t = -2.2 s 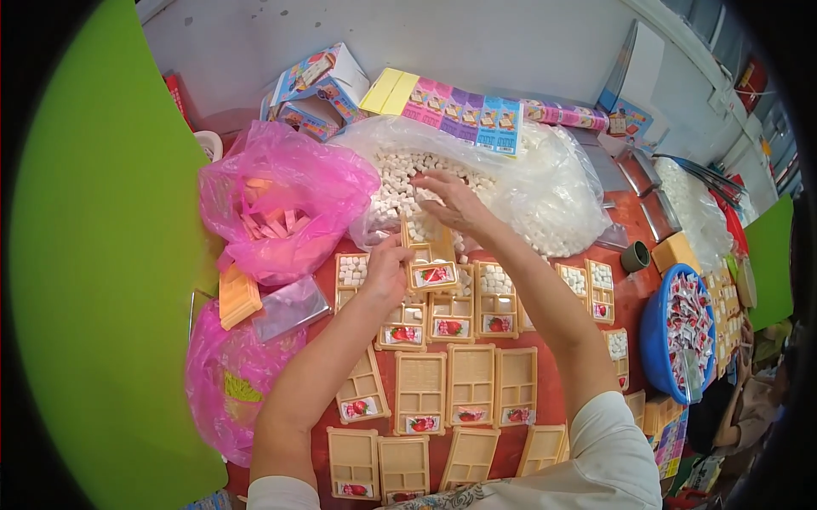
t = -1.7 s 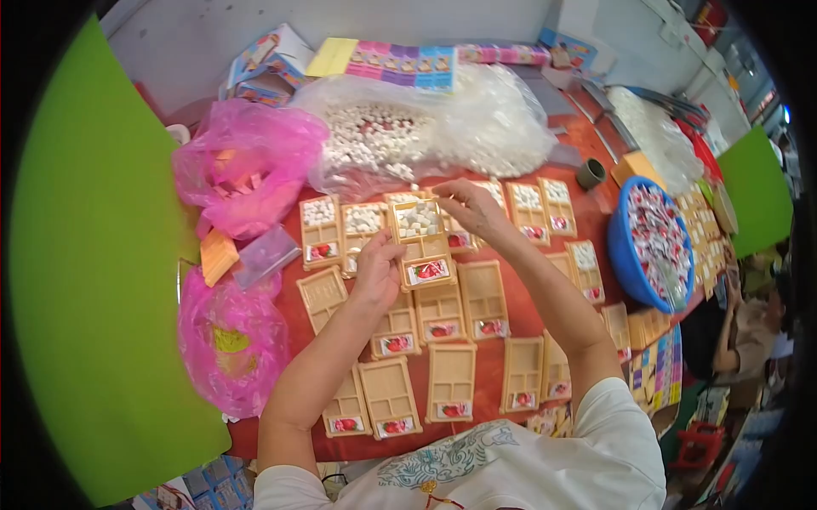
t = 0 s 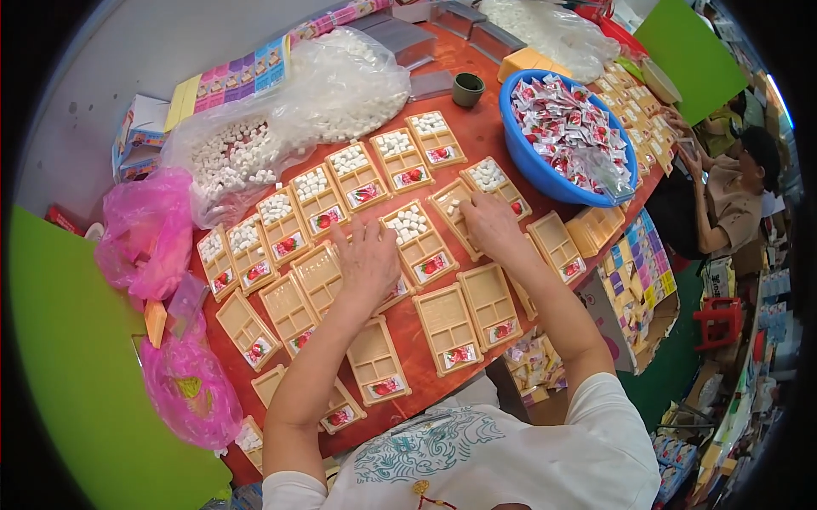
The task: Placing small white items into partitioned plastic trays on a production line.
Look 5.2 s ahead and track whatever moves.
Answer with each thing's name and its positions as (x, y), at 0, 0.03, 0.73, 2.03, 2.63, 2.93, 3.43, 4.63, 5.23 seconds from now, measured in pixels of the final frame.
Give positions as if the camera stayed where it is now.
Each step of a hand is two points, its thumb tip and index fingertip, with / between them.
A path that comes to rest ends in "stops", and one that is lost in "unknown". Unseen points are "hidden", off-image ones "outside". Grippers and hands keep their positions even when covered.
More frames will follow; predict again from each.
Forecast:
beige partitioned plastic tray: (458, 218) (458, 218) (474, 225) (239, 223) (249, 205) (254, 209) (251, 219) (412, 236) (463, 219)
left hand: (392, 246)/(387, 236) (391, 245)/(386, 236) (441, 205)/(440, 189) (239, 234)/(237, 212) (246, 212)/(243, 192) (249, 219)/(246, 200) (247, 229)/(244, 207) (400, 246)/(398, 222) (449, 249)/(442, 231)
right hand: (472, 218)/(471, 213) (472, 218)/(470, 213) (475, 225)/(473, 221) (251, 157)/(248, 154) (238, 184)/(230, 181) (241, 171)/(236, 171) (256, 156)/(257, 155) (435, 226)/(428, 201) (485, 208)/(476, 189)

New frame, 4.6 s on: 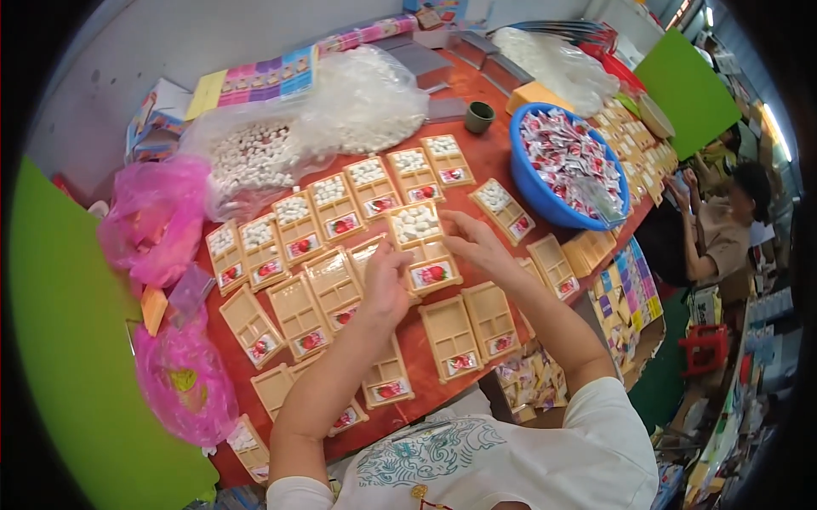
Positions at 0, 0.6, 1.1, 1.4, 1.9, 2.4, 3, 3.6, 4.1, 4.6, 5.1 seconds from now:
beige partitioned plastic tray: (424, 247) (467, 237) stops
beige partitioned plastic tray: (377, 269) (377, 269) (377, 269) (387, 277) (352, 247) (262, 241) (267, 221) (280, 214) (277, 222) (315, 269) (268, 249)
left hand: (412, 255)/(412, 234) (457, 261)/(449, 246) (413, 307)/(412, 283) (360, 292)/(356, 268) (339, 255)/(333, 231) (256, 250)/(254, 230) (262, 230)/(260, 211) (275, 224)/(271, 204) (270, 231)/(267, 210) (304, 275)/(300, 248) (261, 258)/(257, 236)
right hand: (446, 239)/(440, 216) (489, 228)/(482, 210) (441, 236)/(436, 225) (381, 243)/(378, 238) (356, 203)/(354, 201) (234, 171)/(232, 162) (262, 152)/(254, 148) (257, 177)/(248, 174) (262, 158)/(264, 139) (318, 215)/(316, 204) (268, 177)/(271, 172)

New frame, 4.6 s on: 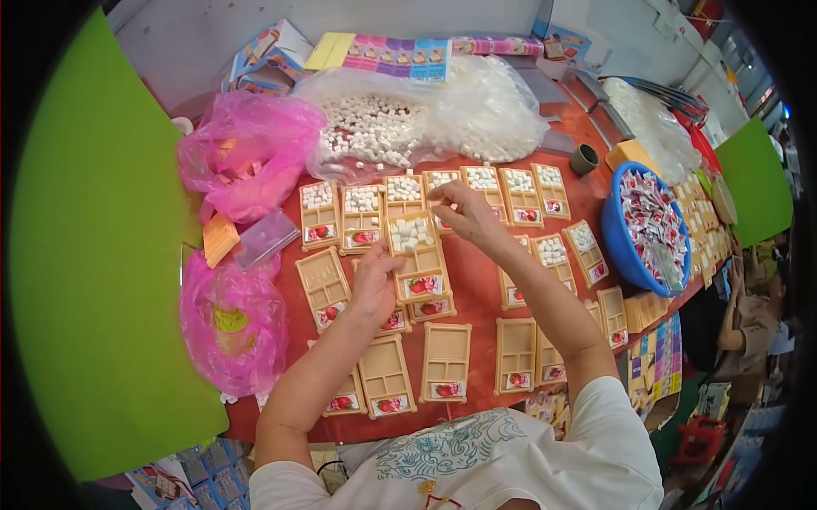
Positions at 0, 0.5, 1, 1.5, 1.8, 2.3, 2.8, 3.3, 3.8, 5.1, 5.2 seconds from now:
beige partitioned plastic tray: (417, 258) (375, 224) (368, 202) (424, 256) (466, 284) (476, 283) (472, 278) stops
beige partitioned plastic tray: (429, 287) (429, 287) (429, 287) (429, 287) (429, 287) (429, 287) (429, 287) (429, 287) (429, 287) (420, 275) (416, 265)
left hand: (402, 260)/(403, 232) (363, 230)/(362, 207) (360, 207)/(360, 186) (409, 259)/(410, 233) (452, 286)/(453, 260) (464, 286)/(460, 262) (465, 297)/(453, 267) (441, 291)/(440, 266) (358, 192)/(361, 180) (386, 271)/(383, 247) (392, 268)/(390, 242)
right hand: (433, 207)/(431, 196) (381, 154)/(384, 150) (373, 146)/(373, 145) (433, 220)/(432, 215) (489, 240)/(489, 233) (486, 245)/(479, 237) (489, 240)/(489, 234) (470, 258)/(468, 247) (460, 235)/(454, 225) (437, 275)/(437, 268) (433, 264)/(432, 258)

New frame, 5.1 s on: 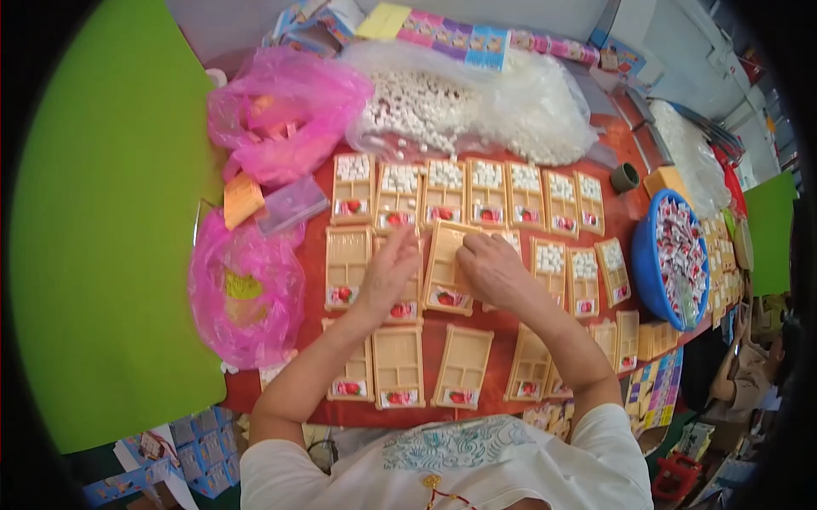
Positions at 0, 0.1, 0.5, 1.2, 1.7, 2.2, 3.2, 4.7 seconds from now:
beige partitioned plastic tray: (451, 266) (449, 255) (406, 189) (409, 147) (412, 149) (414, 148) (449, 280) (449, 284)
left hand: (417, 258)/(416, 232) (424, 256)/(424, 228) (394, 200)/(397, 178) (398, 154)/(400, 138) (401, 154)/(404, 139) (405, 152)/(407, 137) (436, 288)/(440, 262) (444, 365)/(444, 331)
right hand: (467, 269)/(468, 262) (465, 257)/(466, 252) (430, 140)/(431, 128) (421, 102)/(423, 103) (421, 114)/(422, 112) (408, 120)/(406, 119) (461, 237)/(458, 231) (482, 336)/(480, 330)

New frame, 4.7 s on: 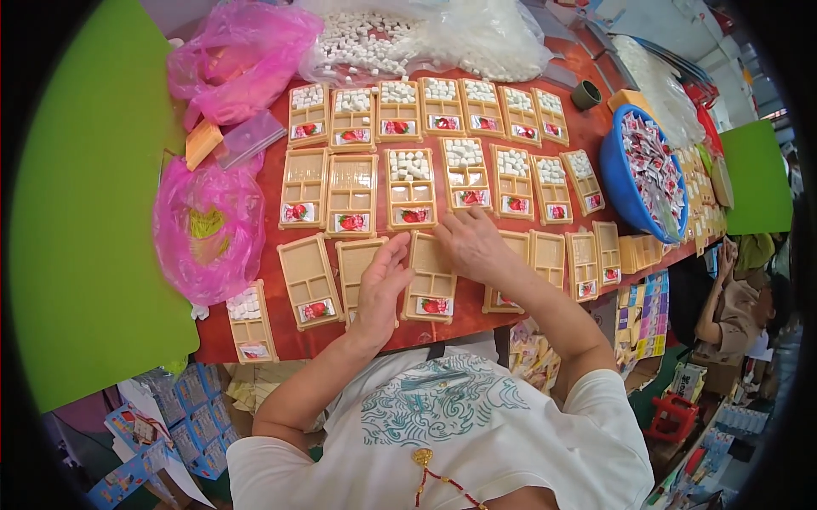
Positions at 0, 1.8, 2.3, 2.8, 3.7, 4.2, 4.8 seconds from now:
beige partitioned plastic tray: (431, 277) (354, 74) (366, 72) (364, 94) (382, 137) (393, 162) (413, 197)
left hand: (410, 271)/(408, 237) (347, 84)/(349, 70) (355, 82)/(358, 68) (351, 105)/(353, 87) (370, 149)/(370, 128) (380, 171)/(384, 143) (398, 207)/(401, 178)
right hand: (451, 245)/(447, 238) (355, 37)/(353, 37) (377, 40)/(373, 35) (376, 74)/(376, 71) (392, 114)/(398, 112) (410, 162)/(416, 156) (436, 169)/(441, 165)

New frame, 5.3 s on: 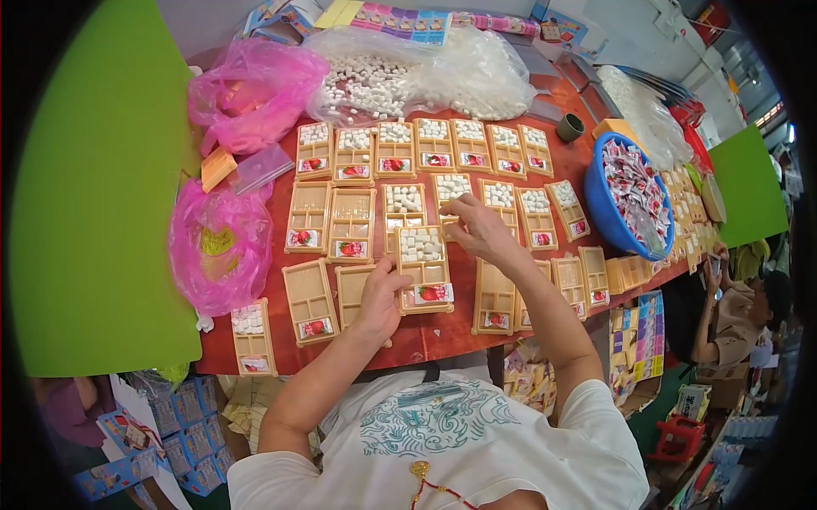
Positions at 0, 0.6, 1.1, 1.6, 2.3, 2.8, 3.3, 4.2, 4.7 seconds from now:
beige partitioned plastic tray: (424, 269) (442, 297) (440, 290) (439, 298) stops
beige partitioned plastic tray: (351, 224) (351, 224) (351, 224) (353, 224) (354, 188) (346, 154) (343, 145) (367, 108) (362, 112)
left hand: (411, 278)/(414, 251) (430, 305)/(432, 280) (421, 328)/(423, 295) (372, 292)/(368, 260) (347, 216)/(340, 191) (339, 182)/(343, 169) (332, 170)/(335, 161) (360, 123)/(365, 117) (356, 127)/(362, 119)
right hand: (449, 224)/(447, 215) (458, 257)/(455, 253) (456, 255)/(456, 248) (375, 225)/(376, 221) (376, 183)/(379, 181) (370, 104)/(377, 92) (345, 86)/(355, 64) (359, 88)/(358, 89) (364, 92)/(352, 90)

